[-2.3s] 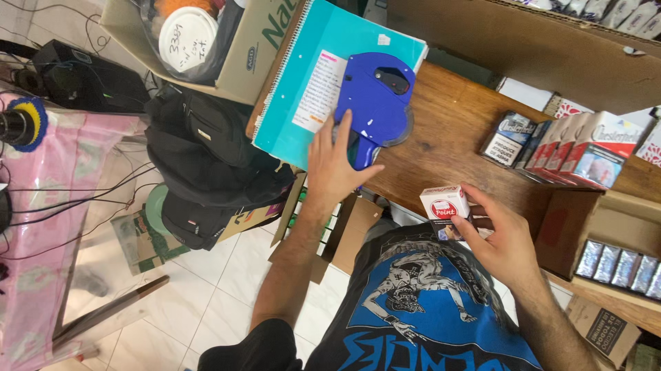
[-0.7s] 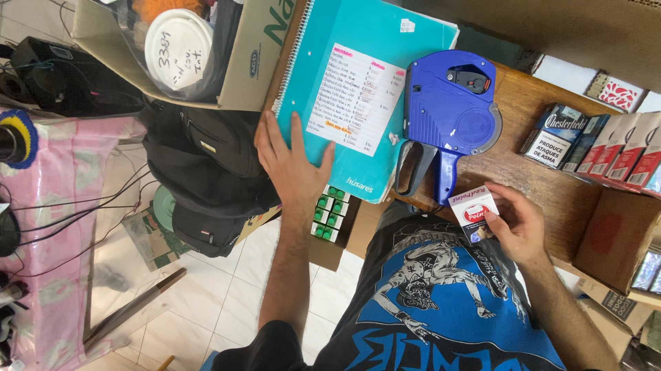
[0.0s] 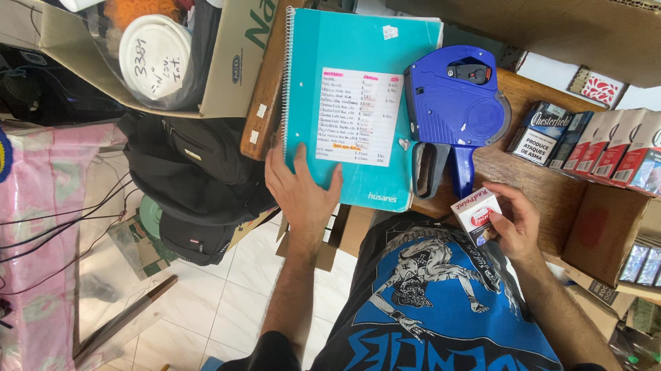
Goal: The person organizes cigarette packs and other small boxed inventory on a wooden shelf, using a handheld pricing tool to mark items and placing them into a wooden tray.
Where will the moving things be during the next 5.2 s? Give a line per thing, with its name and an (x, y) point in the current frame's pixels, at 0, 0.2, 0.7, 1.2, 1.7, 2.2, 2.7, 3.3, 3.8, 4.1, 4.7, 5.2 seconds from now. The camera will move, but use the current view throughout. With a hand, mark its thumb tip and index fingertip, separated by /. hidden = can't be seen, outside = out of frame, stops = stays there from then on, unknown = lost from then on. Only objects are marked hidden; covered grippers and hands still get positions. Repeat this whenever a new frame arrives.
Red Point cigarette pack: (479, 215) (478, 216) (471, 209) (472, 212) (474, 226) (494, 238) (481, 229) (478, 223) (478, 225) (468, 227) (476, 231) (488, 226)
left hand: (340, 164)/(300, 144) (340, 159)/(313, 133) (328, 135)/(310, 108) (350, 158)/(343, 139) (441, 211)/(445, 207) (497, 239)/(506, 236) (482, 226)/(478, 225) (476, 223)/(473, 217) (472, 224)/(473, 222) (462, 216)/(471, 206) (476, 220)/(484, 220) (457, 225)/(461, 229)
right hand: (492, 212)/(487, 186) (487, 217)/(485, 184) (485, 210)/(487, 178) (483, 215)/(496, 180) (484, 229)/(504, 189) (484, 238)/(504, 199) (473, 236)/(487, 199) (472, 227)/(484, 193) (472, 230)/(484, 197) (472, 226)/(486, 190) (473, 230)/(489, 193) (500, 223)/(515, 192)

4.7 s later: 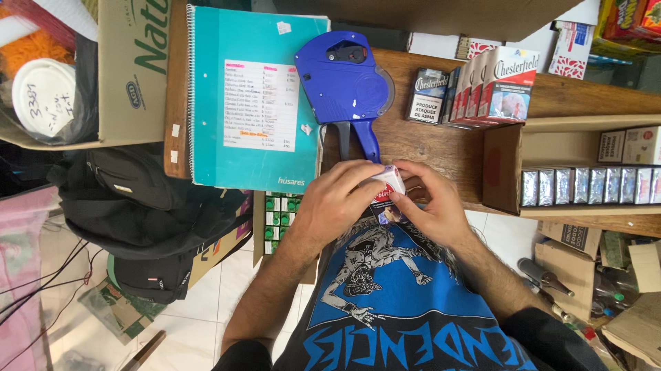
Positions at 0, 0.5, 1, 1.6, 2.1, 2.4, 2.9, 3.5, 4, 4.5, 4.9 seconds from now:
Red Point cigarette pack: (387, 194) (405, 190) (402, 182) (400, 182) (406, 176) (418, 134) (426, 90) (405, 88) (440, 87) stops
Red Point cigarette pack: (618, 146) (618, 146) (618, 146) (618, 146) (618, 146) (618, 146) (618, 146) (618, 146) (618, 146) (614, 142) (596, 136)
left hand: (381, 183)/(387, 181) (364, 192)/(370, 194) (292, 147)/(300, 141) (300, 142)/(292, 145) (378, 185)/(367, 152) (407, 164)/(396, 127) (412, 117)/(407, 84) (390, 107)/(377, 98) (446, 129)/(443, 136) (646, 159)/outside (629, 142)/(638, 145)
right hand: (392, 196)/(396, 160) (415, 185)/(421, 154) (413, 180)/(420, 148) (410, 179)/(417, 147) (415, 177)/(425, 144) (430, 181)/(460, 139) (464, 218)/(468, 197) (527, 222)/(527, 205) (622, 233)/(624, 218) (655, 228)/outside (660, 222)/outside

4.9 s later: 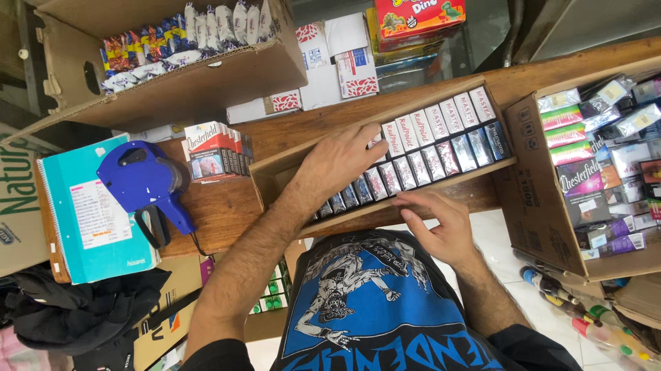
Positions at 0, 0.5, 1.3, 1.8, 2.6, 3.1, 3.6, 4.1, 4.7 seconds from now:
Red Point cigarette pack: (374, 142) (363, 163) (345, 224) (298, 245) (261, 253) (257, 254) (249, 253) (249, 244) (248, 243)
left hand: (368, 146)/(377, 145) (340, 163)/(349, 161) (314, 243)/(313, 223) (249, 265)/(246, 252) (200, 268)/(198, 263) (203, 264)/(201, 257) (182, 253)/(187, 256) (175, 252)/(175, 251) (190, 246)/(195, 238)
right hand: (402, 209)/(396, 196) (404, 207)/(401, 188) (344, 249)/(346, 201) (291, 271)/(293, 226) (249, 279)/(255, 237) (243, 280)/(249, 239) (233, 278)/(232, 240) (239, 268)/(243, 229) (232, 265)/(231, 230)

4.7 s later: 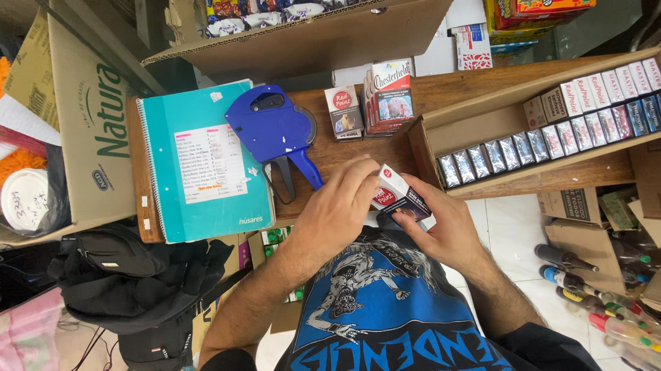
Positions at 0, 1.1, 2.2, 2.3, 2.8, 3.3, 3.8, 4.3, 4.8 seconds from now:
Red Point cigarette pack: (398, 198) (396, 201) (388, 192) (385, 192) (376, 195) (363, 168) (348, 110) (350, 115) (348, 109)
left hand: (378, 187)/(379, 180) (379, 192)/(376, 188) (243, 188)/(238, 187) (233, 188)/(232, 182) (241, 180)/(238, 180) (361, 190)/(338, 152) (346, 125)/(326, 92) (345, 89)/(350, 90) (332, 90)/(340, 74)
right hand: (394, 217)/(402, 178) (395, 217)/(399, 178) (391, 211)/(393, 173) (388, 211)/(392, 174) (379, 214)/(380, 177) (371, 201)/(378, 156) (360, 198)/(361, 170) (349, 172)/(353, 141) (365, 187)/(365, 164)

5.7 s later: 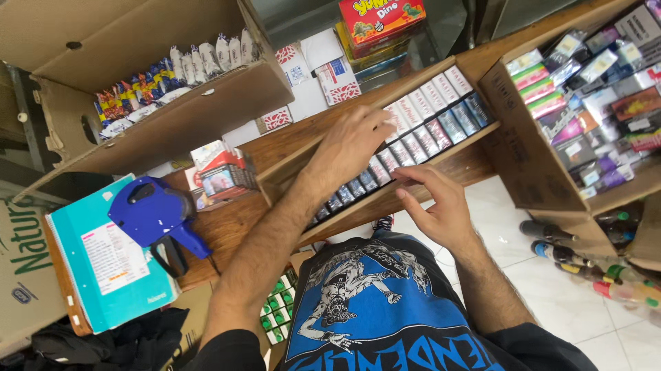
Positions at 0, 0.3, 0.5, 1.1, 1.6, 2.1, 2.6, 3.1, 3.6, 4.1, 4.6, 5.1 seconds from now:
Red Point cigarette pack: (390, 123) (386, 127) (373, 133) (386, 173) (373, 202) (309, 243) (280, 258) (272, 252) (275, 237) (290, 206) (298, 212) (297, 216)
small white price sticker: hidden hidden hidden hidden hidden hidden hidden hidden hidden hidden (231, 244) (256, 232)
left hand: (378, 135)/(392, 127) (377, 136)/(380, 138) (368, 143)/(373, 141) (385, 203)/(384, 194) (365, 212)/(364, 192) (286, 260)/(286, 247) (243, 267)/(244, 257) (231, 249)/(233, 258) (237, 246)/(236, 249) (260, 247)/(259, 251) (233, 247)/(228, 251) (258, 238)/(255, 232)
right hand: (396, 189)/(396, 168) (417, 178)/(413, 161) (421, 174)/(417, 154) (403, 191)/(399, 134) (385, 227)/(365, 169) (315, 272)/(300, 211) (288, 282)/(277, 227) (280, 273)/(264, 227) (296, 254)/(281, 205) (292, 228)/(286, 176) (302, 235)/(298, 176) (308, 236)/(300, 177)

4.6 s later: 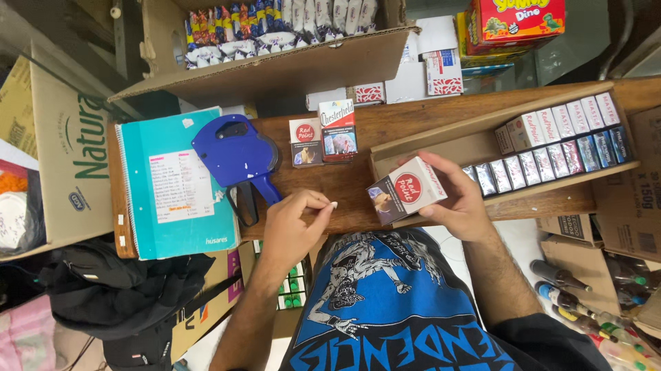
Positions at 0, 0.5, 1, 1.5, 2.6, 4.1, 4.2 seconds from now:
Red Point cigarette pack: (407, 191) (404, 194) (399, 199) (375, 201) (302, 135) stops
left hand: (332, 208)/(327, 210) (337, 204)/(336, 198) (335, 203)/(328, 199) (374, 257)/(359, 191) (313, 178)/(294, 161) (217, 197)/(219, 187) (252, 197)/(253, 189)
right hand: (413, 215)/(419, 153) (419, 217)/(421, 155) (414, 221)/(414, 161) (387, 219)/(384, 161) (365, 187)/(357, 157) (359, 215)/(356, 205) (368, 219)/(365, 209)

